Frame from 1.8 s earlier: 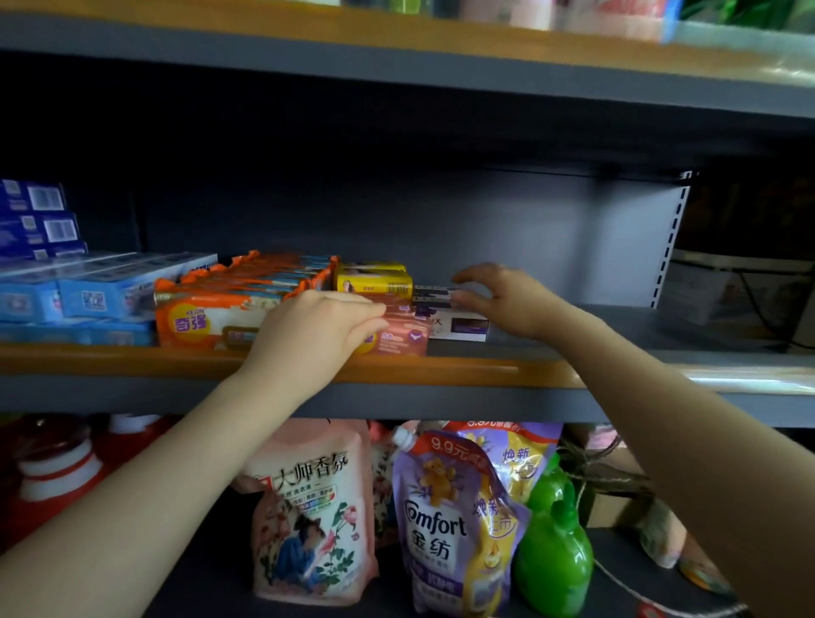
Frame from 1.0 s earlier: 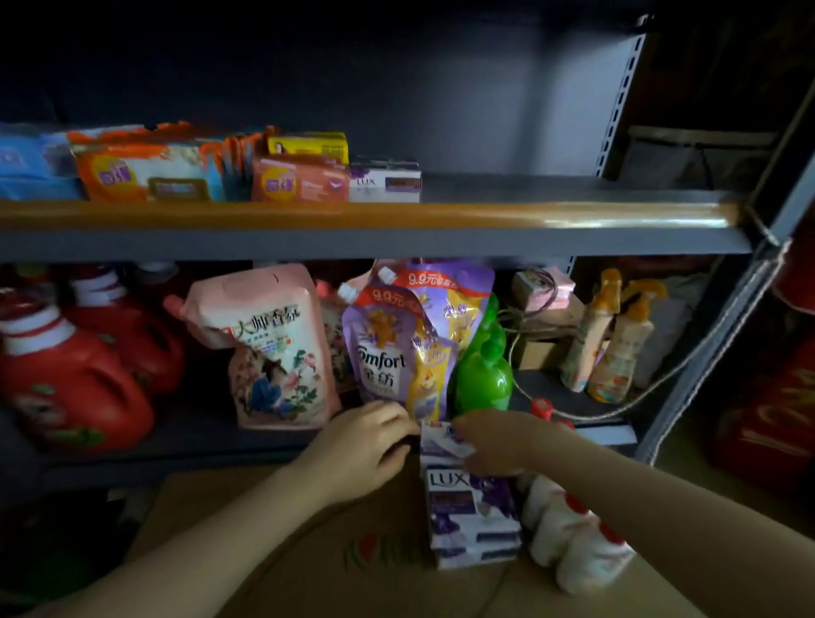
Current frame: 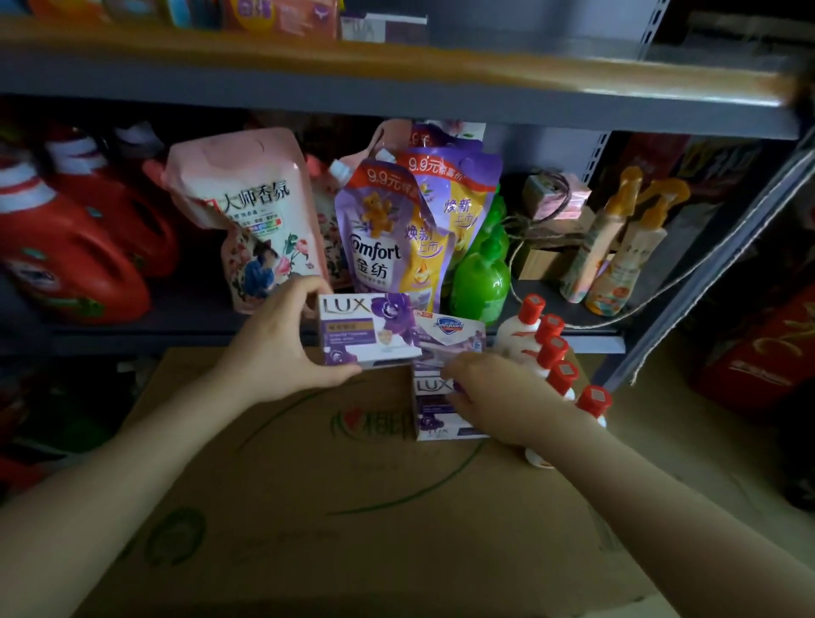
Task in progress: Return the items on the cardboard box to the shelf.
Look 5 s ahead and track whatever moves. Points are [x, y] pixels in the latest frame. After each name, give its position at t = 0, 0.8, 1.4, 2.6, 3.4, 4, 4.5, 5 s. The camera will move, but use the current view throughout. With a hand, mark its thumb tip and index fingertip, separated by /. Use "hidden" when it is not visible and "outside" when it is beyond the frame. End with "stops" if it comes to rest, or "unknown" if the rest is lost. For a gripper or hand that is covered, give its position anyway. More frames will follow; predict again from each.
purple and white LUX soap box: [369, 329] [363, 209] outside [388, 17] stops
purple and white LUX soap box: [443, 408] [419, 355] outside [399, 14] [389, 32] stops
lavender Safeguard soap box: [450, 335] [450, 335] [450, 335] [450, 335] [450, 335] [435, 340] [497, 249] outside
lavender Safeguard soap box: [439, 361] [439, 361] [439, 361] [439, 361] [439, 361] [439, 361] [451, 357] [458, 69]
left hand: [360, 370]/[336, 295] [346, 249]/[308, 165] outside outside [334, 4]/outside [397, 334]/[404, 298] [443, 382]/[436, 332] [427, 146]/[431, 80]
right hand: [446, 382]/[441, 367] [421, 386]/[410, 309] outside [397, 9]/outside outside [445, 357]/[441, 315] [488, 262]/[489, 209] [533, 0]/outside

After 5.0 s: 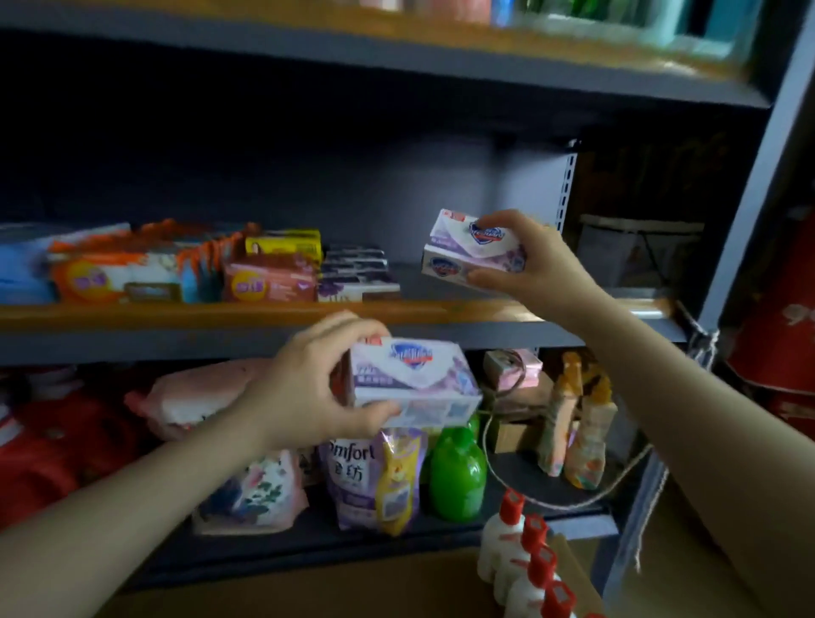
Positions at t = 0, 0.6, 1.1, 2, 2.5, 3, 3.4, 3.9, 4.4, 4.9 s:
lavender Safeguard soap box: [474, 248] [453, 286] [453, 296] [431, 293] [446, 290] stops
lavender Safeguard soap box: [414, 380] [437, 216] [446, 256] [434, 277] stops
white lotion bottle with red cap: [500, 538] [500, 538] [500, 538] [500, 538] [500, 538] [500, 538] [504, 515] [562, 497] [569, 382] [556, 235]
white lotion bottle with red cap: [518, 563] [518, 563] [518, 563] [518, 563] [518, 563] [518, 563] [521, 553] [471, 531] [417, 391] [468, 252]
left hand: [394, 410]/[394, 342] [431, 218]/[411, 189] [443, 262]/[427, 251] [371, 288]/[389, 277] [402, 306]/[413, 306] [488, 553]/[499, 529] [516, 560]/[513, 526] [500, 517]/[490, 501] [470, 373]/[463, 356] [475, 242]/[464, 241]
right hand: [464, 276]/[473, 230] [452, 285]/[453, 258] [470, 276]/[479, 248] [435, 274]/[440, 280] [485, 311]/[475, 302] [504, 500]/[486, 480] [508, 504]/[504, 487] [589, 449]/[594, 444] [615, 286]/[608, 290] [557, 182]/[559, 172]

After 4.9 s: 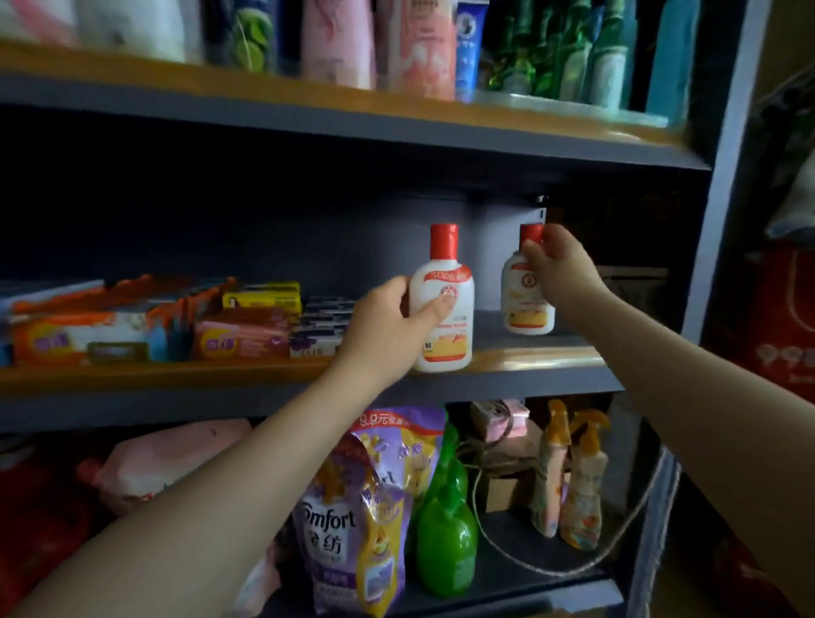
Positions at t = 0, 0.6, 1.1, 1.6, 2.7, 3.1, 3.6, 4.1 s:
white lotion bottle with red cap: [527, 285] [490, 305] [490, 305] [490, 305] hidden hidden [507, 287] hidden
white lotion bottle with red cap: [441, 306] [444, 284] [505, 274] [490, 305] [469, 308] stops
left hand: [449, 295]/[439, 293] [449, 273]/[440, 271] [458, 338]/[445, 297] [453, 344]/[451, 314] [480, 307]/[465, 282] [467, 308]/[461, 287] [469, 310]/[465, 294] [468, 304]/[462, 287]
right hand: [526, 236]/[528, 226] [488, 244]/[493, 236] [506, 267]/[504, 256] [484, 328]/[483, 302] [491, 304]/[477, 302] [440, 312]/[447, 313] [484, 307]/[482, 292] [481, 324]/[459, 302]

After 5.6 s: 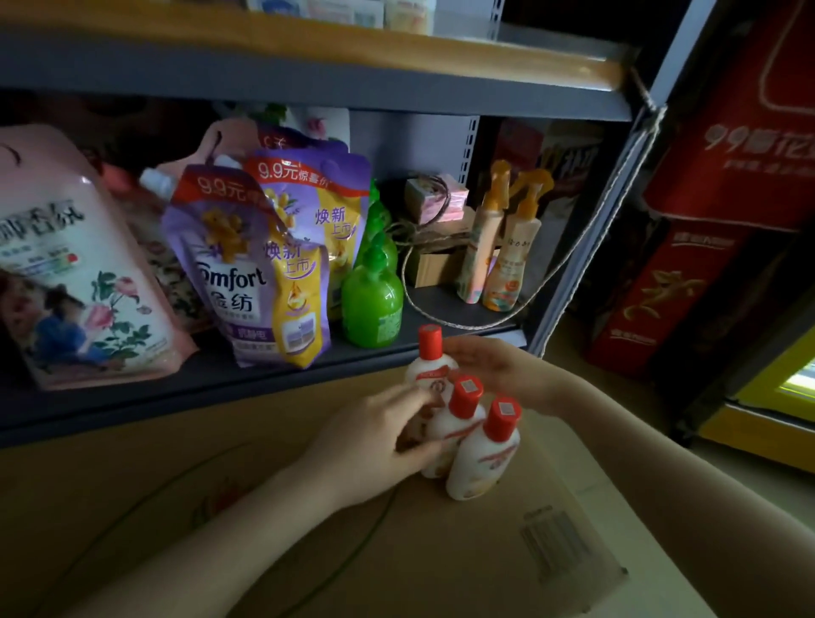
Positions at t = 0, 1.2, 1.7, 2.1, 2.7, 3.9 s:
white lotion bottle with red cap: [430, 367] outside outside hidden hidden outside
white lotion bottle with red cap: [452, 427] outside outside outside outside outside
white lotion bottle with red cap: [485, 452] hidden hidden hidden hidden outside
left hand: [452, 442]/[451, 400] outside outside outside [437, 39]/outside [395, 87]/outside
right hand: [447, 379]/[428, 349] outside [440, 2]/outside outside/[435, 2] [512, 198]/[494, 192] [547, 2]/outside

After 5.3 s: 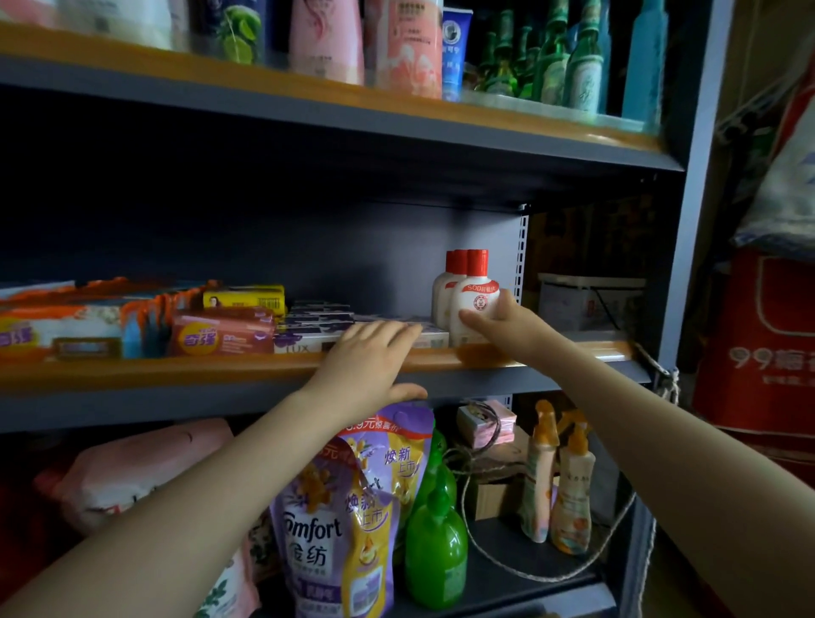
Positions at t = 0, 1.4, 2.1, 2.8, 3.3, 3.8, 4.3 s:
left hand: [431, 384]/[423, 311] [449, 311]/[438, 307] [153, 428]/[173, 383] [202, 358]/[221, 304] [177, 333]/[204, 300] [204, 329]/[195, 310] [177, 318]/[194, 297]
right hand: [457, 312]/[485, 298] [493, 310]/[519, 271] [307, 372]/[330, 331] [299, 362]/[279, 310] [265, 328]/[272, 299] [252, 322]/[255, 310] [246, 309]/[256, 301]

